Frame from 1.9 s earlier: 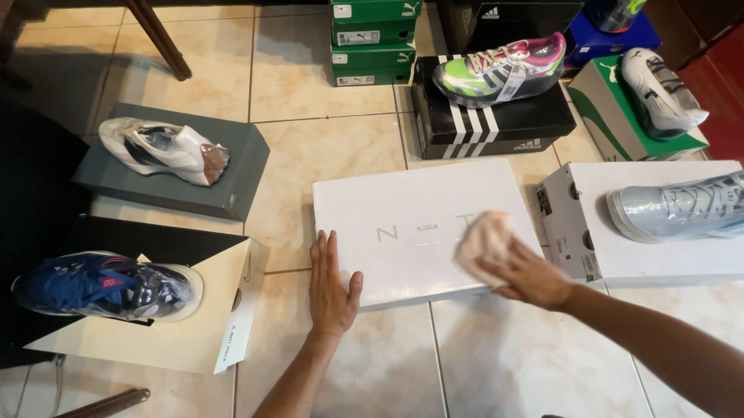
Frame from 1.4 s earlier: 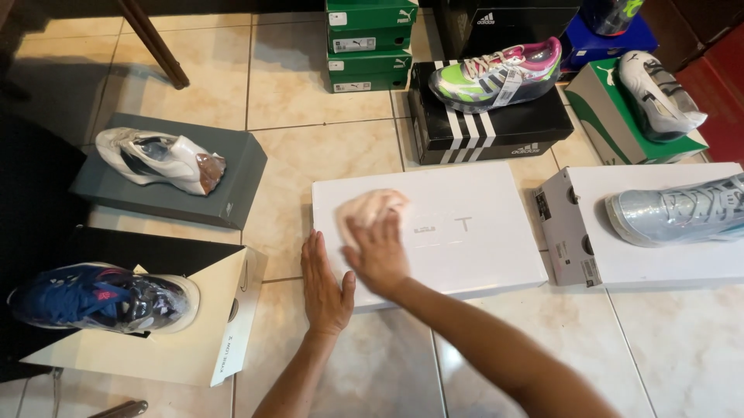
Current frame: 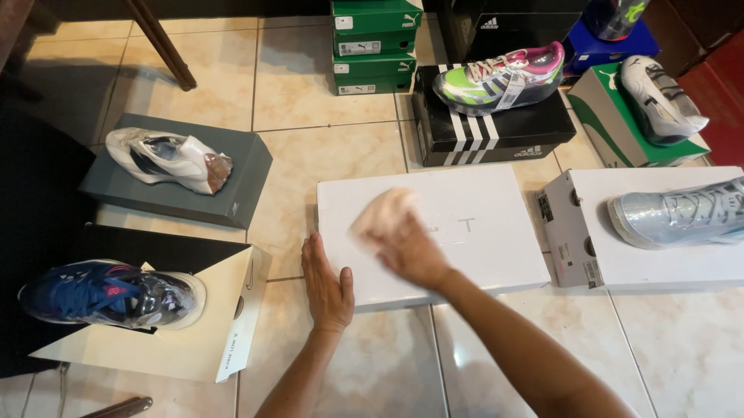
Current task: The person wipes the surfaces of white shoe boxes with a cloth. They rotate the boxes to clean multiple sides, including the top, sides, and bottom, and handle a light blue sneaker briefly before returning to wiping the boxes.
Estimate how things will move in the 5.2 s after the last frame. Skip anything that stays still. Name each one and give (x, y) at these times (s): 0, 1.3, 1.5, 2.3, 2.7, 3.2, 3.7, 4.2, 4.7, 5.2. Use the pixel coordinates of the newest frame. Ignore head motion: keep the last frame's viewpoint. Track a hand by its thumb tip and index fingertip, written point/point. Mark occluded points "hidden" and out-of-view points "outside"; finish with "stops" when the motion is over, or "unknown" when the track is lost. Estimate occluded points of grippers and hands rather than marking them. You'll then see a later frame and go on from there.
white NXXT shoe box: (429, 236) (430, 234) (428, 234) (445, 208) (445, 177) (441, 170) (442, 174) (438, 162) (448, 156) (446, 151)
pale peach cloth: (385, 217) (551, 228) (539, 284) (591, 145) (396, 166) (536, 136) (406, 147) (517, 125) (582, 135) (525, 202)
left hand: (348, 269)/(318, 236) (300, 283)/(329, 271) (303, 290)/(327, 278) (358, 198)/(318, 165) (321, 151)/(316, 140) (320, 150)/(313, 141) (323, 154)/(315, 144) (409, 191)/(374, 124) (404, 191)/(380, 126) (405, 179)/(387, 112)
right hand: (379, 257)/(366, 232) (547, 216)/(546, 206) (549, 251)/(543, 259) (568, 136)/(575, 133) (366, 170)/(363, 151) (502, 134)/(514, 112) (388, 169)/(379, 141) (493, 134)/(496, 122) (615, 102)/(576, 99) (531, 182)/(538, 188)

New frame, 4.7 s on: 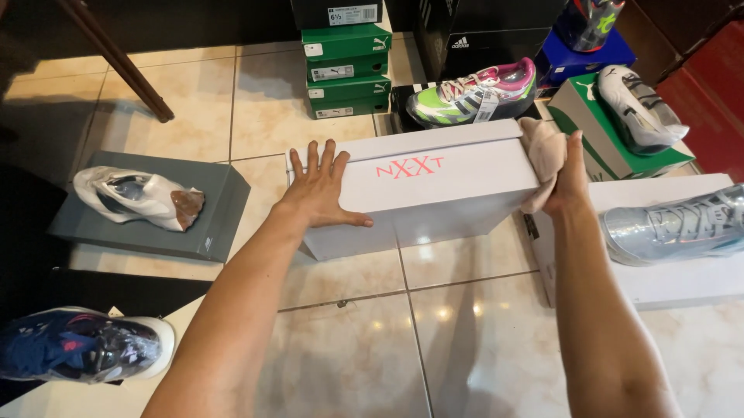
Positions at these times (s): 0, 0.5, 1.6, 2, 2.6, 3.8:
white NXXT shoe box: (413, 186) (409, 181) (409, 183) (403, 182) (408, 181) (406, 272)
pale peach cloth: (543, 159) (502, 222) (354, 208) (515, 198) (398, 246) (485, 222)
left hand: (370, 224)/(344, 158) (369, 212)/(350, 145) (353, 163)/(352, 152) (373, 208)/(349, 152) (370, 216)/(352, 149) (335, 323)/(301, 290)
right hand: (570, 127)/(535, 124) (505, 202)/(514, 207) (333, 239)/(321, 212) (484, 195)/(510, 188) (421, 226)/(401, 225) (451, 228)/(466, 206)

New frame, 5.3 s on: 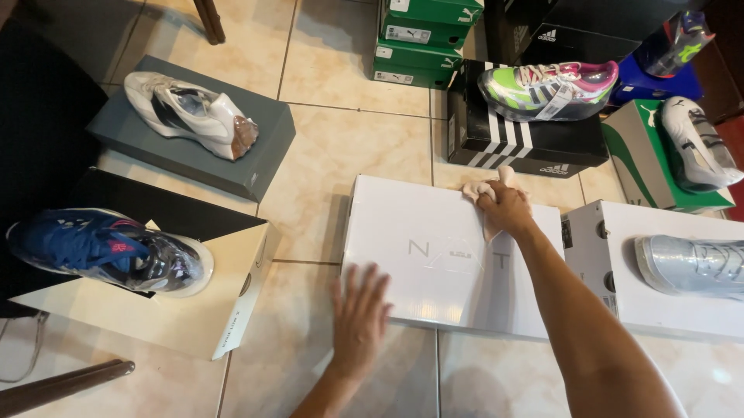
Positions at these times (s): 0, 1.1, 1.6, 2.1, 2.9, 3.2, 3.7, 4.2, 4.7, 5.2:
pale peach cloth: (494, 192) (518, 200) (510, 203) (509, 202) (538, 211) (458, 188) (341, 235) (412, 194) (441, 199) (565, 193)
left hand: (389, 302)/(382, 271) (420, 324)/(399, 291) (428, 327)/(411, 279) (429, 327)/(412, 278) (427, 329)/(413, 277) (424, 326)/(415, 276) (423, 328)/(415, 279) (423, 323)/(420, 274) (428, 330)/(425, 279) (426, 330)/(419, 279)
right hand: (483, 199)/(484, 186) (488, 197)/(496, 188) (481, 199)/(494, 191) (480, 196)/(493, 192) (511, 208)/(521, 197) (437, 203)/(436, 185) (344, 260)/(338, 245) (384, 168)/(394, 190) (417, 178)/(429, 189) (557, 180)/(556, 192)

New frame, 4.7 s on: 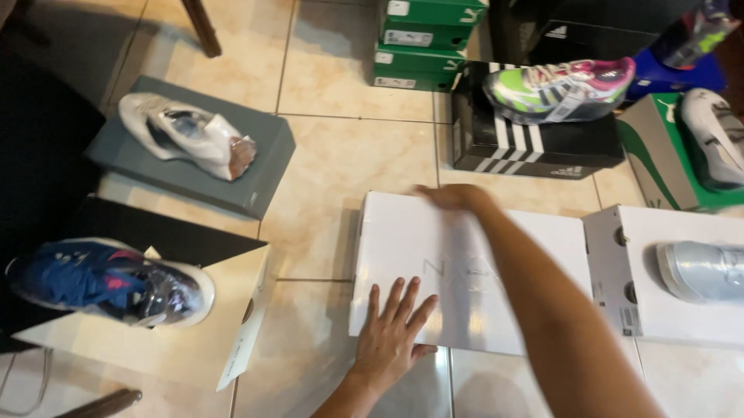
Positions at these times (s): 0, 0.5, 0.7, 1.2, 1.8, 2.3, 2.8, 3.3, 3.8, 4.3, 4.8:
white NXXT shoe box: (472, 274) (471, 275) (463, 275) (461, 266) (464, 268) (464, 272) (462, 270) (459, 271) (465, 277) (463, 276) (456, 264)
pale peach cloth: (448, 207) (578, 197) (572, 259) (477, 289) (545, 250) (375, 225) (549, 234) (383, 272) (530, 241) (433, 233) (471, 275)
left hand: (438, 347)/(433, 295) (436, 346)/(427, 294) (436, 348)/(428, 295) (358, 293)/(330, 269) (347, 294)/(346, 266) (344, 299)/(343, 271) (344, 298)/(343, 269) (342, 294)/(343, 271) (343, 300)/(345, 271) (340, 300)/(342, 273) (339, 287)/(340, 269)
right hand: (422, 186)/(435, 196) (569, 185)/(568, 196) (581, 253)/(576, 264) (425, 270)/(463, 244) (498, 231)/(520, 210) (344, 247)/(349, 202) (512, 206)/(547, 204) (372, 319)/(359, 270) (487, 241)/(522, 218) (408, 270)/(408, 225) (441, 306)/(450, 258)

